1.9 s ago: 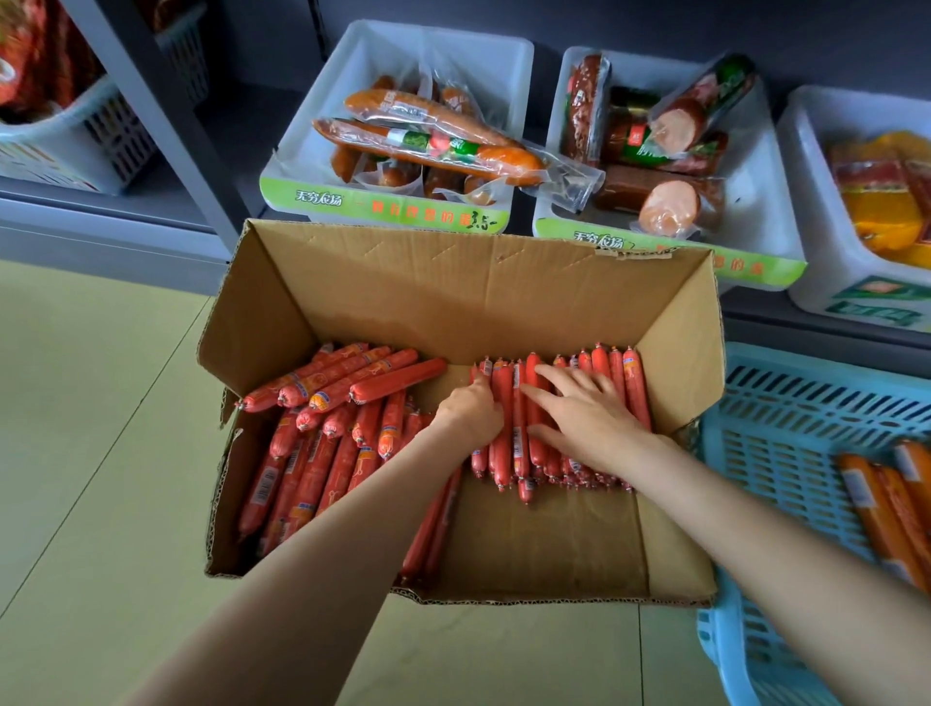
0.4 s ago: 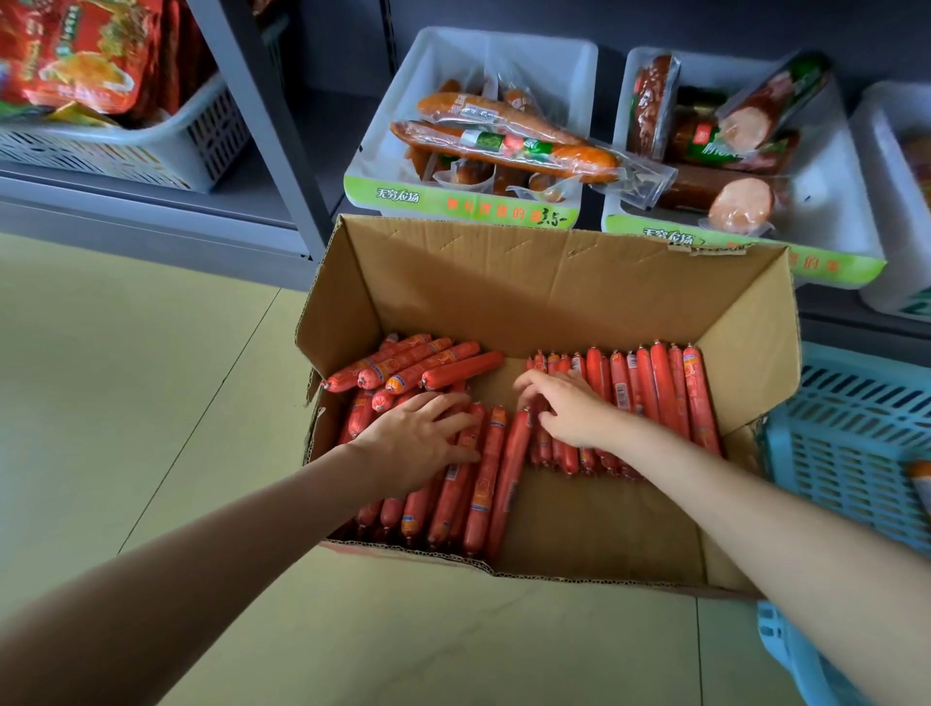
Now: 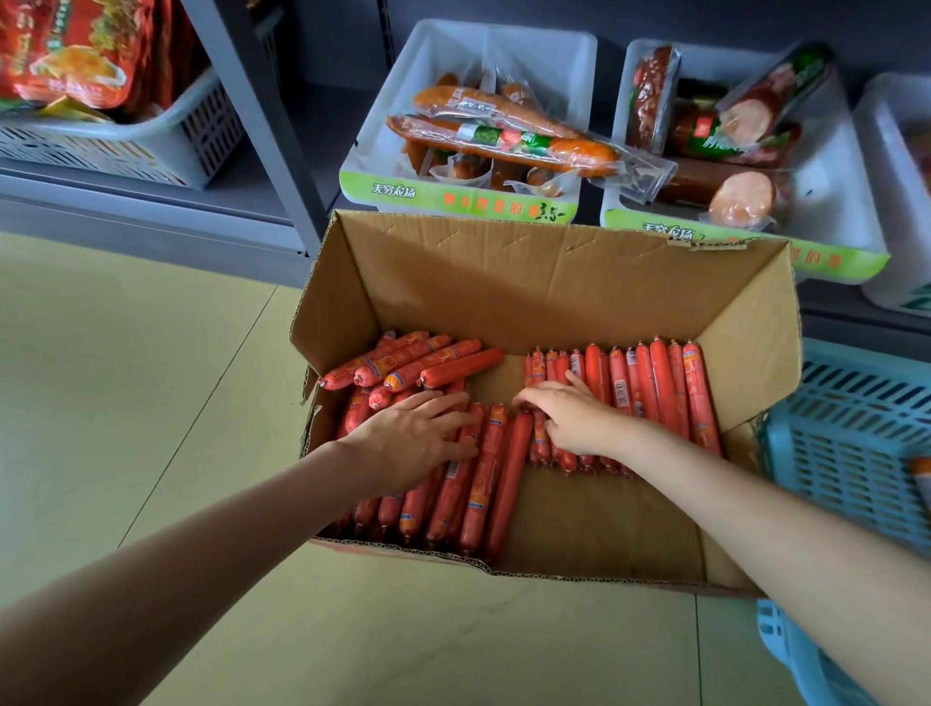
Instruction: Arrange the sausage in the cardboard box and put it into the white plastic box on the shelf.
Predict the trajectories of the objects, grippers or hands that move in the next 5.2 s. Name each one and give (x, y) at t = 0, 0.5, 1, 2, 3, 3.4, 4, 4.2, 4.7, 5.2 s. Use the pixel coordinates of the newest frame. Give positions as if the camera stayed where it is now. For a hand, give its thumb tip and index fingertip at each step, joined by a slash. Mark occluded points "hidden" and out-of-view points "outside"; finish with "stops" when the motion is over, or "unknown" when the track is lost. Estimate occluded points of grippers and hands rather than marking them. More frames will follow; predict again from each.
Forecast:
bunch of thin red sausages: hidden hidden (550, 409) (550, 413) hidden hidden outside outside hidden hidden
bunch of thin red sausages: (669, 396) (669, 396) (654, 411) (636, 391) hidden hidden outside outside outside outside
left hand: (438, 446)/(490, 438) (395, 458)/(443, 427) (461, 399)/(480, 367) (587, 399)/(536, 365) unknown
right hand: (558, 418)/(507, 400) (546, 419)/(488, 392) (662, 383)/(627, 337) (616, 417)/(672, 342) unknown

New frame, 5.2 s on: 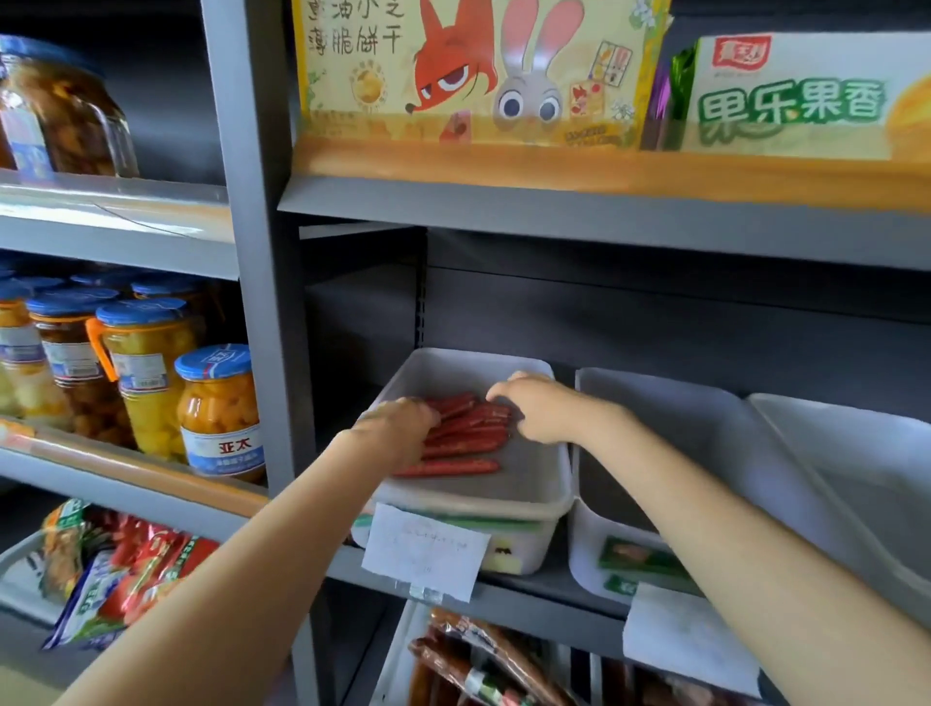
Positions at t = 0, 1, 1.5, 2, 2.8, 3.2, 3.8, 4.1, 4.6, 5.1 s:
bunch of thin red sausages: hidden outside outside outside outside (535, 403) (439, 435) (427, 466) hidden hidden
bunch of thin red sausages: hidden outside outside outside outside (723, 481) (517, 382) (450, 421) (480, 476) hidden
left hand: (426, 424)/(440, 412) outside unknown
right hand: (524, 413)/(484, 394) outside outside outside outside (680, 509)/(754, 395) (522, 422)/(515, 325) (478, 454)/(439, 382) (591, 475)/(539, 447) outside/(681, 654)

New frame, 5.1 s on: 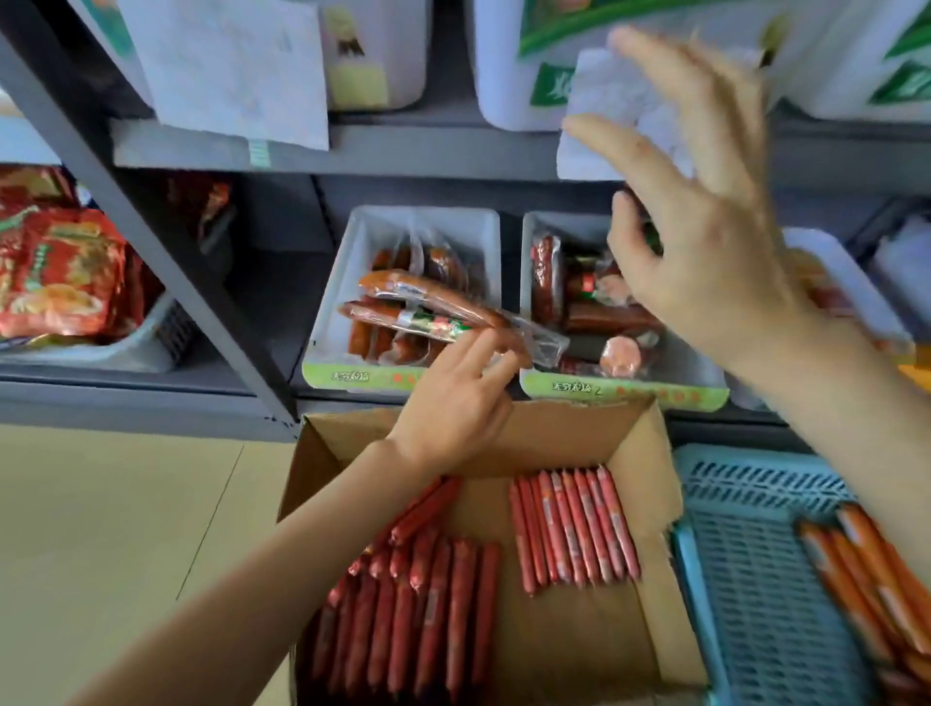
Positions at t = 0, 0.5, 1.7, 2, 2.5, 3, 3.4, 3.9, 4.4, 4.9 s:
bunch of thin red sausages: (535, 531) (535, 531) (527, 533) (531, 525) (542, 520) (511, 415) hidden outside (271, 13) hidden
bunch of thin red sausages: (589, 524) (589, 524) (569, 517) (571, 515) (588, 505) (605, 402) hidden outside outside outside
left hand: (491, 384)/(507, 366) (460, 216)/(490, 156) (538, 516)/(503, 489) (550, 531)/(499, 496) (548, 542)/(513, 486) (532, 446)/(503, 432) unknown
right hand: (644, 170)/(590, 110) (611, 129)/(563, 65) (544, 565)/(576, 523) (567, 522)/(588, 480) (588, 522)/(601, 473) (577, 440)/(609, 353) unknown

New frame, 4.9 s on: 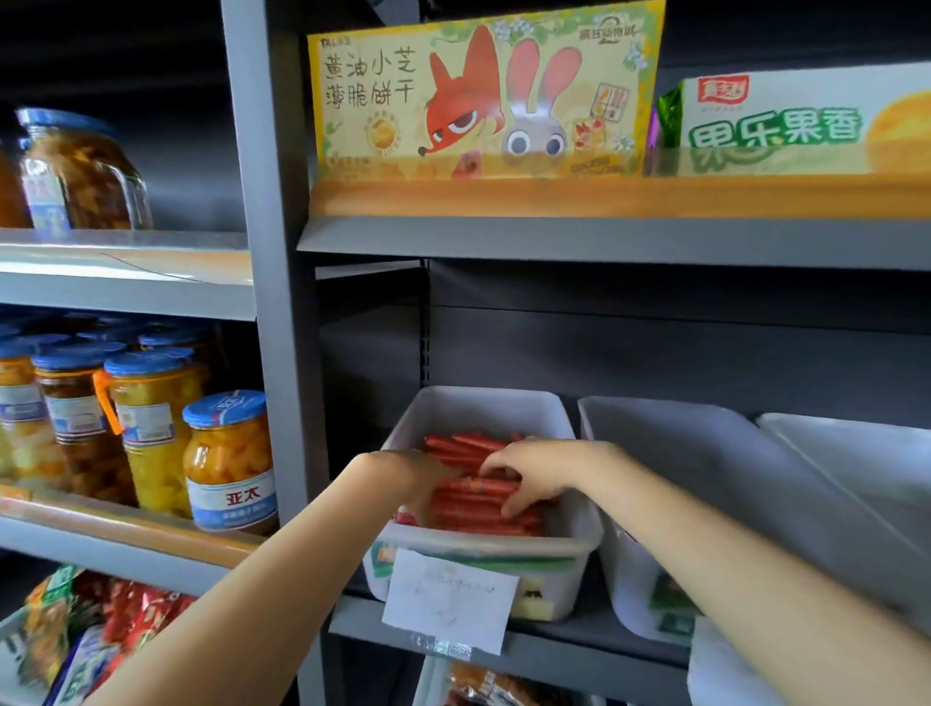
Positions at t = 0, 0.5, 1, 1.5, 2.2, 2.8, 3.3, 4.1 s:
bunch of thin red sausages: (480, 488) (496, 508) hidden hidden hidden hidden hidden hidden
bunch of thin red sausages: outside outside outside outside outside (468, 464) (469, 488) (485, 490)
left hand: (433, 509)/(451, 475) (563, 503)/(570, 480) outside outside outside/(625, 704) (432, 455)/(439, 427) (422, 484)/(450, 472) (424, 460)/(441, 455)
right hand: (501, 508)/(482, 473) (619, 517)/(580, 467) outside outside outside/(681, 703) (492, 493)/(469, 428) (484, 507)/(466, 457) (561, 467)/(501, 461)

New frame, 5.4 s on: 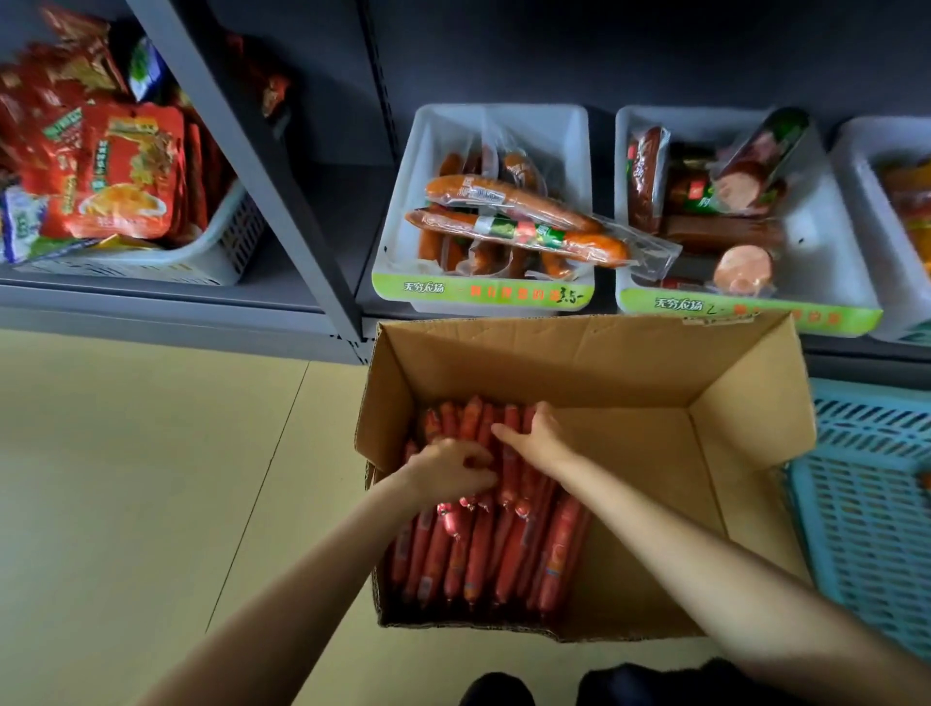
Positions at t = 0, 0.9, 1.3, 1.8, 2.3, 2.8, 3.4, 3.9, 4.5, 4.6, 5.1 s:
bunch of thick red sausages: (454, 459) (450, 448) (442, 446) (446, 448) (459, 464) (459, 455) outside outside outside stops
bunch of thick red sausages: (515, 459) (510, 461) (511, 460) (507, 466) (567, 485) (566, 472) outside hidden outside outside outside
left hand: (493, 474)/(492, 450) (468, 482)/(445, 412) (464, 457)/(435, 420) (456, 467)/(435, 427) (480, 485)/(451, 432) (476, 479)/(452, 420) outside outside outside outside outside
right hand: (490, 426)/(535, 412) (473, 470)/(506, 433) (465, 484)/(506, 425) (502, 512)/(508, 419) (579, 532)/(569, 439) (585, 481)/(560, 428) outside unknown

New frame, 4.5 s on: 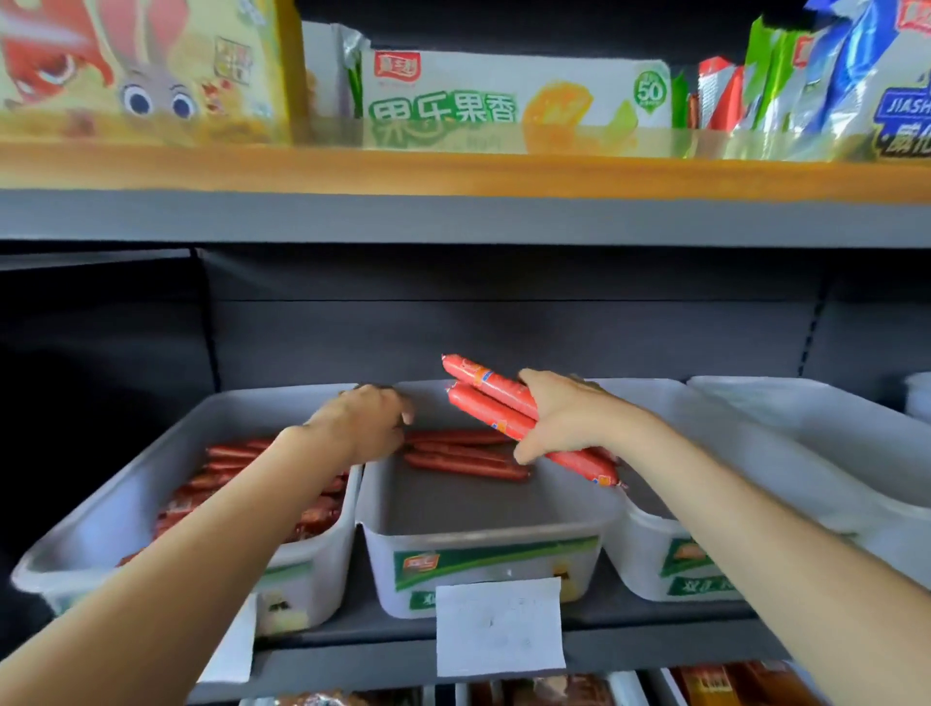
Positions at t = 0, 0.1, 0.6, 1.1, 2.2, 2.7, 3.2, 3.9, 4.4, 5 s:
bunch of thick red sausages: (527, 422) (491, 437) (471, 487) stops
bunch of thick red sausages: hidden hidden hidden outside outside outside outside outside hidden (618, 449)
bunch of thick red sausages: outside outside outside outside outside outside outside outside outside (689, 428)
left hand: (397, 420)/(414, 409) (379, 425)/(392, 413) (380, 434)/(394, 421) outside outside outside outside outside outside/(368, 674) (538, 425)/(560, 289)
right hand: (513, 456)/(521, 408) (492, 475)/(485, 424) (486, 461)/(462, 411) outside outside outside outside outside outside (637, 450)/(667, 403)

